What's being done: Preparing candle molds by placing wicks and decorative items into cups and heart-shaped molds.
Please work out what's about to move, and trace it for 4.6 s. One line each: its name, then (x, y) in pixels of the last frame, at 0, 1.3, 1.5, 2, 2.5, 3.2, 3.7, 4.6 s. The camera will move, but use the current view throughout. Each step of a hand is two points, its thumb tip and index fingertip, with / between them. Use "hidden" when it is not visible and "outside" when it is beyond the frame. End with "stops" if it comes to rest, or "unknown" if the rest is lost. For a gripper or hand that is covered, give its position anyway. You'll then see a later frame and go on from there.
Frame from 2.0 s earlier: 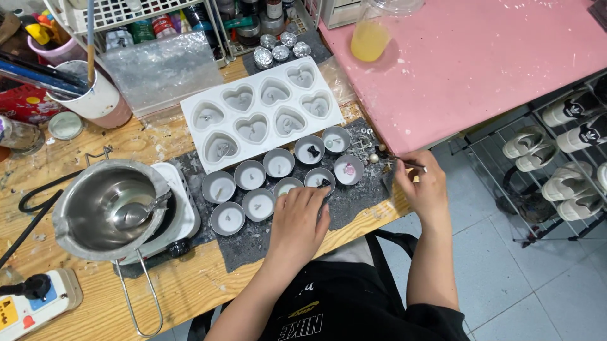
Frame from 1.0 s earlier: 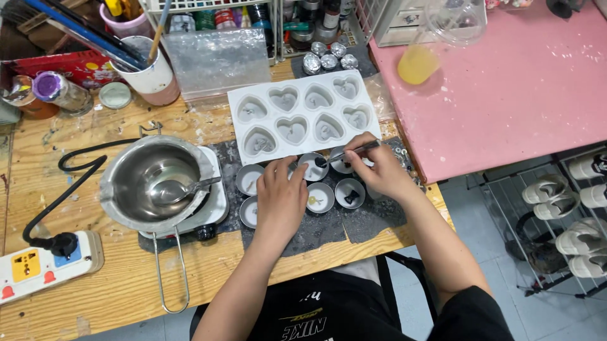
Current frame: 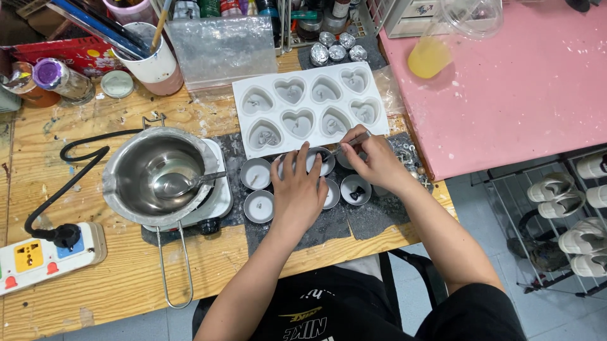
metal tweezers: (349, 145) (478, 150) (468, 173) (453, 170) (457, 170) (455, 170) (451, 174) (448, 168)
left hand: (322, 181)/(316, 158) (329, 183)/(328, 159) (334, 189)/(336, 170) (337, 193)/(338, 175) (336, 194)/(337, 179) stops
right hand: (343, 148)/(345, 144) (474, 147)/(478, 144) (459, 170)/(468, 170) (446, 164)/(453, 170) (449, 162)/(456, 170) (451, 162)/(456, 169) (438, 179)/(443, 172) (439, 171)/(444, 166)

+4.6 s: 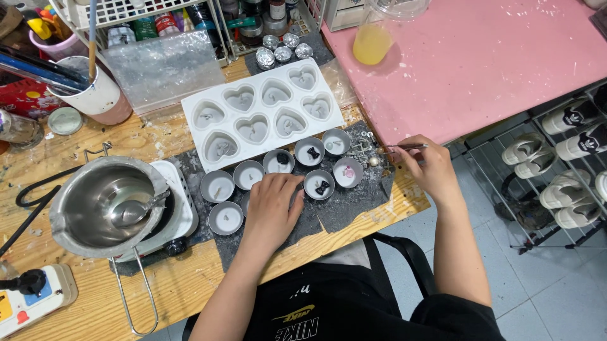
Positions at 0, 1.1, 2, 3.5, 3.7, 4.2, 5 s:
metal tweezers: (406, 147) (282, 199) (289, 194) (413, 153) (399, 147) (397, 147) (366, 159)
round gold charm: (387, 149) (267, 205) hidden hidden (265, 204) stops
left hand: (302, 195)/(300, 179) (266, 234)/(261, 207) (276, 227)/(265, 203) (275, 225)/(261, 198) (272, 223)/(257, 197) (272, 224)/(254, 199) (272, 226)/(260, 203)
right hand: (398, 151)/(402, 145) (275, 207)/(278, 198) (283, 203)/(284, 192) (410, 149)/(413, 147) (394, 144)/(397, 144) (392, 144)/(395, 144) (362, 154)/(364, 153)

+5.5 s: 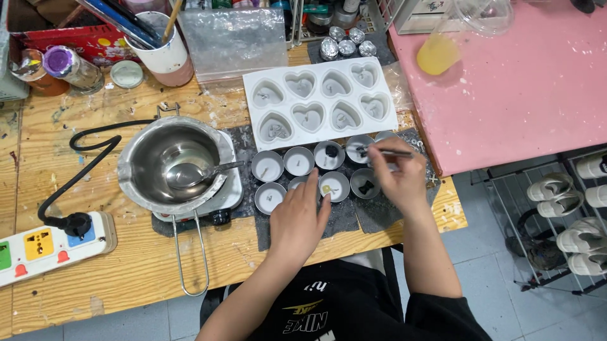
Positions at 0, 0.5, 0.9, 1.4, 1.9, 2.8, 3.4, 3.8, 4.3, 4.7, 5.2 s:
metal tweezers: (389, 152) (393, 141) (384, 145) (385, 143) (385, 143) (431, 135) (459, 152) (448, 155) (448, 153) (448, 152) (447, 148)
left hand: (328, 198)/(313, 170) (342, 174)/(342, 146) (346, 166)/(345, 139) (349, 166)/(349, 141) (350, 166)/(349, 143) (351, 166)/(349, 140) (355, 172)/(354, 144) stops
right hand: (370, 153)/(371, 150) (386, 140)/(389, 139) (377, 144)/(380, 142) (379, 141)/(382, 139) (376, 143)/(379, 140) (419, 132)/(420, 133) (458, 145)/(464, 149) (442, 149)/(450, 150) (444, 149)/(452, 151) (443, 145)/(450, 150) (442, 141)/(451, 151)

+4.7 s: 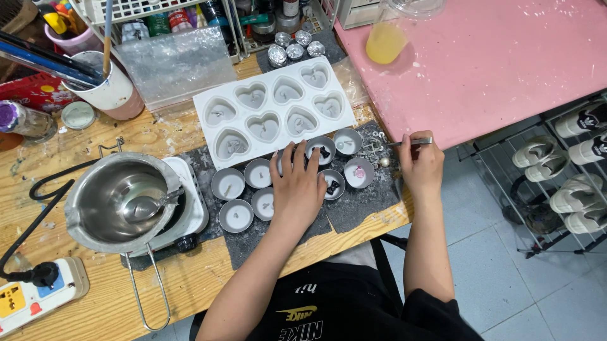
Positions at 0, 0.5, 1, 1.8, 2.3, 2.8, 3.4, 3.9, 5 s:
metal tweezers: (410, 143) (408, 139) (412, 138) (411, 145) (412, 145) (413, 147) (415, 149) (423, 152) (357, 179)
left hand: (320, 177)/(314, 151) (318, 180)/(314, 153) (320, 179)/(315, 153) (324, 180)/(326, 157) (332, 206)/(327, 168) (333, 207)/(329, 171) (332, 206)/(328, 171) (331, 207)/(328, 172) (335, 209)/(326, 180)
right hand: (403, 137)/(411, 140) (401, 133)/(413, 141) (405, 131)/(413, 137) (404, 135)/(412, 144) (400, 137)/(411, 145) (403, 136)/(411, 149) (409, 136)/(416, 151) (416, 137)/(416, 156) (347, 171)/(358, 183)

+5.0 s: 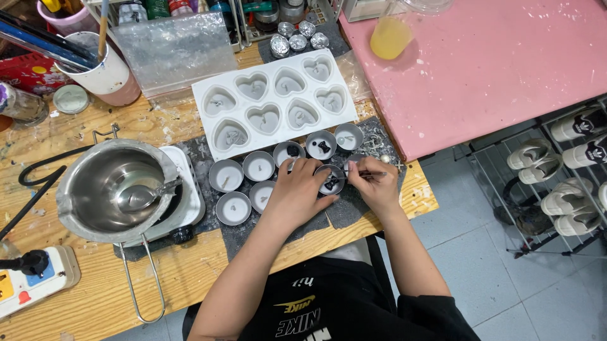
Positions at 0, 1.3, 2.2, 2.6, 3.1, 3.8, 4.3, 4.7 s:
metal tweezers: (358, 172) (424, 176) (438, 179) (431, 174) (410, 165) (425, 169) (328, 161) (272, 152)
small dark red charm: hidden hidden hidden hidden (389, 158) (394, 161) (296, 167) (256, 170)
left hand: (334, 201)/(327, 172) (340, 198)/(330, 172) (338, 192)/(329, 174) (345, 188)/(342, 168) (345, 191)/(344, 167) (345, 204)/(339, 181) (281, 220)/(257, 190) (272, 200)/(247, 174)
right hand: (349, 164)/(359, 176) (426, 160)/(424, 176) (429, 167)/(434, 176) (420, 170)/(422, 168) (399, 161)/(403, 157) (413, 164)/(414, 165) (313, 160)/(312, 161) (263, 149)/(271, 150)

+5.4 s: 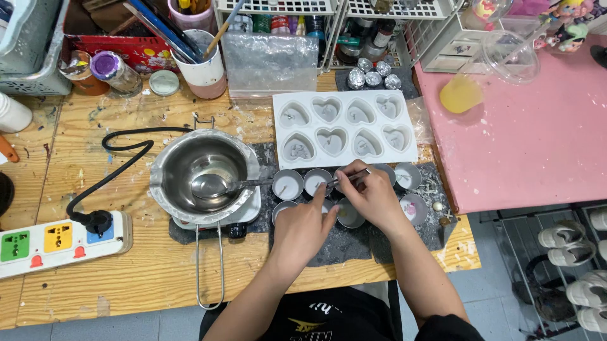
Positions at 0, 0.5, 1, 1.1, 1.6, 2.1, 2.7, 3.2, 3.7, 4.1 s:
metal tweezers: (347, 179) (353, 177) (349, 179) (349, 179) (349, 180) (366, 172) (453, 160) (458, 230) (451, 235) (437, 232)
left hand: (336, 210)/(320, 185) (334, 209)/(319, 188) (335, 205)/(319, 187) (335, 206)/(319, 187) (339, 206)/(320, 186) (341, 207)/(321, 188) (334, 234)/(336, 220) (339, 249)/(345, 240) (349, 252)/(352, 245) (358, 250)/(362, 233)
right hand: (339, 177)/(342, 178) (345, 174)/(349, 175) (340, 178)/(344, 178) (340, 178)/(343, 178) (339, 180)/(342, 180) (358, 168)/(359, 174) (449, 164)/(452, 153) (448, 219)/(457, 210) (439, 227)/(443, 217) (434, 231)/(442, 229)

